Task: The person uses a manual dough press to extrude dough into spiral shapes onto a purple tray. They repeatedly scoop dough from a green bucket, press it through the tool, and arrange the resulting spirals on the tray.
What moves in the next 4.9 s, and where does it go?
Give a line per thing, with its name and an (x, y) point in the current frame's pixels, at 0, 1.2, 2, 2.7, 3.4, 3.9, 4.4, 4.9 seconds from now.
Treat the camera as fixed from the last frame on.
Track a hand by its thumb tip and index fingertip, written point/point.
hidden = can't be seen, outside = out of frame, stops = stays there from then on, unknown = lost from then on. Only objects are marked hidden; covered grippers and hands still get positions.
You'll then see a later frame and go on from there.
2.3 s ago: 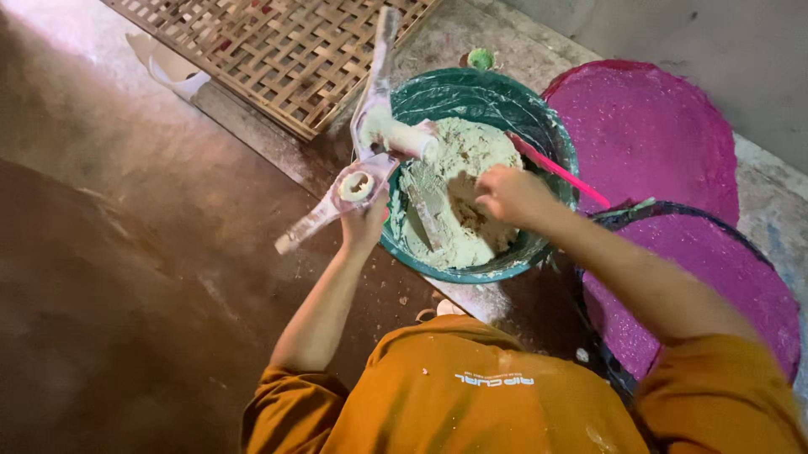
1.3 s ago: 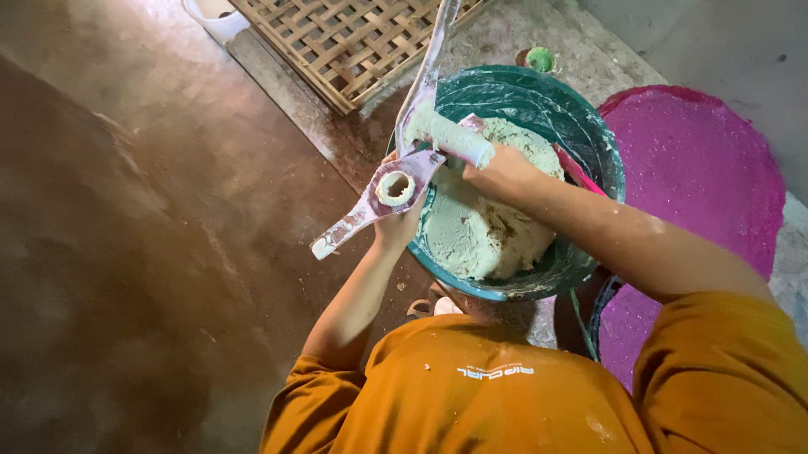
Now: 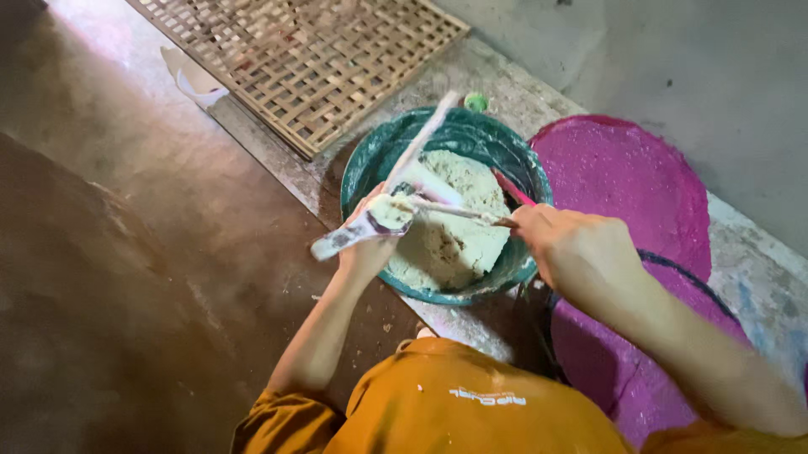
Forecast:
wooden dough press: (394, 204) (421, 252) (411, 243) (383, 191) (569, 313) outside (733, 452) (693, 403)
wooden scooping stick: (467, 214) (437, 267) (422, 251) (438, 219) (441, 258) stops
left hand: (409, 218)/(400, 189) (442, 261)/(446, 231) (421, 256)/(422, 213) (386, 208)/(374, 175) (510, 349)/(527, 317) outside/(663, 451) (661, 357)/(729, 319) (623, 314)/(645, 300)
right hand: (527, 242)/(503, 222) (463, 283)/(460, 273) (448, 260)/(449, 255) (455, 236)/(445, 212) (649, 324)/(631, 225) outside outside outside

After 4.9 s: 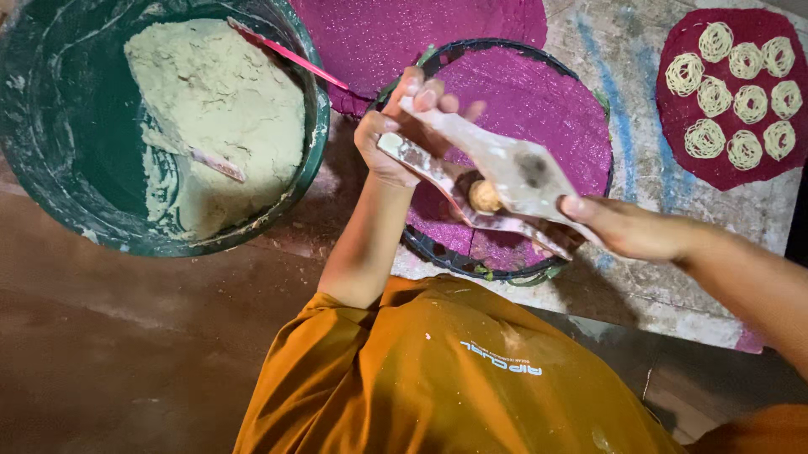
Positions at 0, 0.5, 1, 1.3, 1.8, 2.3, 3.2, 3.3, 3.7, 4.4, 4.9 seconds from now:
wooden dough press: (505, 179) (490, 167) (492, 161) (492, 158) (510, 157) (549, 129) (461, 107) (451, 101) (458, 95) (490, 83) (468, 65)
pink plastic spatula: (288, 53) (288, 53) (288, 53) (288, 53) (288, 53) (230, 69) (240, 72) stops
left hand: (389, 126)/(405, 93) (370, 93)/(396, 88) (376, 79)/(407, 68) (414, 142)/(435, 142) (415, 153)/(415, 115) (279, 104)/(279, 83) (336, 34)/(359, 39) (328, 22)/(352, 29) (335, 15)/(363, 19) (398, 124)/(393, 84) outside
right hand: (569, 205)/(545, 226) (542, 196)/(528, 234) (542, 191)/(531, 219) (547, 192)/(525, 203) (573, 199)/(531, 224) (622, 164)/(553, 171) (506, 129)/(514, 169) (499, 127)/(503, 158) (505, 120)/(513, 151) (540, 117)/(520, 146) (516, 90)/(514, 124)

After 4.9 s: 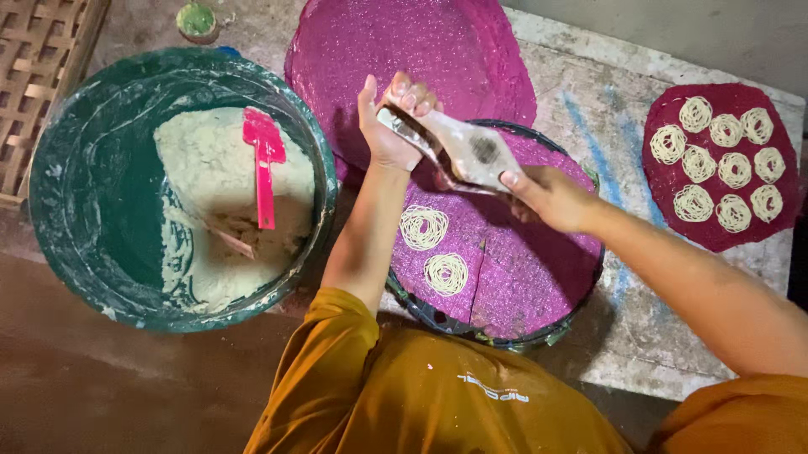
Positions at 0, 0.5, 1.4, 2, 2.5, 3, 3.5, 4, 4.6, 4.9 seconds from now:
wooden dough press: (467, 154) (473, 152) (535, 125) (516, 142) (528, 135) (554, 117) (506, 131) (350, 435) (99, 294) (46, 227)
wooden scooping stick: (227, 240) (227, 240) (227, 240) (227, 240) (227, 240) (227, 240) (227, 240) (227, 240) (230, 212) (231, 201)
left hand: (367, 79)/(395, 98) (380, 78)/(404, 93) (440, 147)/(437, 120) (426, 44)/(454, 79) (444, 46)/(463, 77) (491, 88)/(518, 123) (494, 184)/(494, 143) (328, 439)/(357, 393) (141, 344)/(166, 316) (94, 244)/(77, 230)
right hand: (512, 174)/(512, 199) (513, 172)/(518, 203) (569, 161)/(552, 181) (549, 161)/(549, 184) (560, 156)/(567, 185) (583, 145)/(583, 175) (550, 207)/(563, 182) outside/(396, 412) (73, 188)/outside (235, 215)/(247, 194)

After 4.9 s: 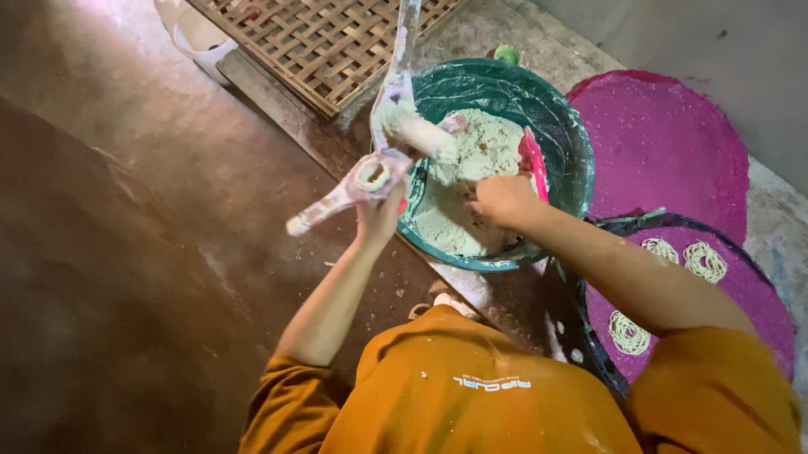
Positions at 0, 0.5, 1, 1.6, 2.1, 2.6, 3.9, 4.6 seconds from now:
wooden dough press: (385, 151) (402, 160) (412, 159) (468, 222) (457, 189) (442, 147) (459, 174) (452, 181)
wooden scooping stick: (472, 197) (487, 224) (514, 236) (508, 247) (511, 213) (521, 181) (474, 183) (466, 196)
left hand: (402, 177)/(396, 163) (422, 175)/(406, 153) (437, 176)/(417, 141) (482, 255)/(486, 227) (452, 216)/(457, 192) (447, 181)/(452, 157) (468, 198)/(477, 158) (462, 195)/(473, 158)
right hand: (474, 209)/(489, 198) (511, 241)/(500, 226) (552, 261)/(543, 255) (566, 269)/(560, 259) (580, 233)/(556, 224) (591, 205)/(583, 194) (511, 194)/(505, 186) (501, 219)/(492, 197)

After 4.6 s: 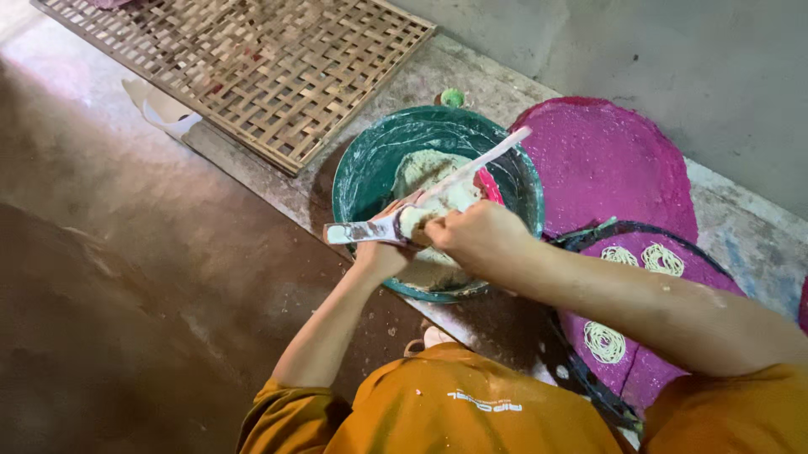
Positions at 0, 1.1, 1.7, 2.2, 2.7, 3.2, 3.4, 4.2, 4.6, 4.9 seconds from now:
wooden dough press: (410, 217) (329, 132) (648, 344) (733, 408) outside (734, 414) (735, 402) (727, 386) (717, 382) (722, 354)
wooden scooping stick: (424, 230) (423, 230) (411, 261) stops
left hand: (423, 229)/(426, 194) (351, 154)/(326, 125) (586, 363)/(589, 325) (699, 438)/(715, 411) (698, 343)/(735, 328) (658, 302)/(675, 308) (665, 288)/(684, 299) (648, 351)/(647, 352) (676, 340)/(689, 323) (650, 243)/(679, 260)
right hand: (456, 247)/(444, 228) (444, 246)/(433, 243) (791, 393)/outside outside outside outside outside (784, 445)/outside (772, 444)/outside (764, 397)/(731, 444)

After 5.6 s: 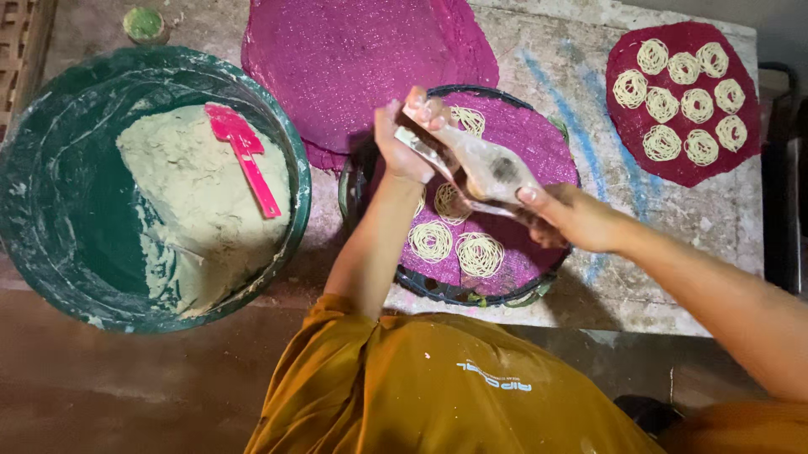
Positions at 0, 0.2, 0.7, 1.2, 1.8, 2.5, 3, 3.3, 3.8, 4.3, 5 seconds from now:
wooden dough press: (482, 172) (486, 156) (504, 144) (521, 150) (506, 128) (532, 117) (529, 199) (521, 192) (525, 193) (546, 182) (460, 283)
left hand: (394, 101)/(411, 110) (402, 87)/(418, 92) (442, 165)/(438, 148) (427, 56)/(456, 80) (426, 38)/(449, 61) (473, 93)/(491, 123) (444, 99)/(478, 120) (435, 104)/(460, 136) (443, 106)/(464, 135) (484, 138)/(511, 177) (511, 311)/(526, 312)
right hand: (526, 190)/(530, 228) (532, 177)/(537, 198) (540, 173)/(535, 194) (563, 167)/(558, 213) (543, 149)/(543, 176) (564, 148)/(566, 174) (575, 218)/(557, 250) (561, 215)/(551, 226) (563, 214)/(555, 232) (584, 211)/(582, 232) (537, 327)/(566, 266)

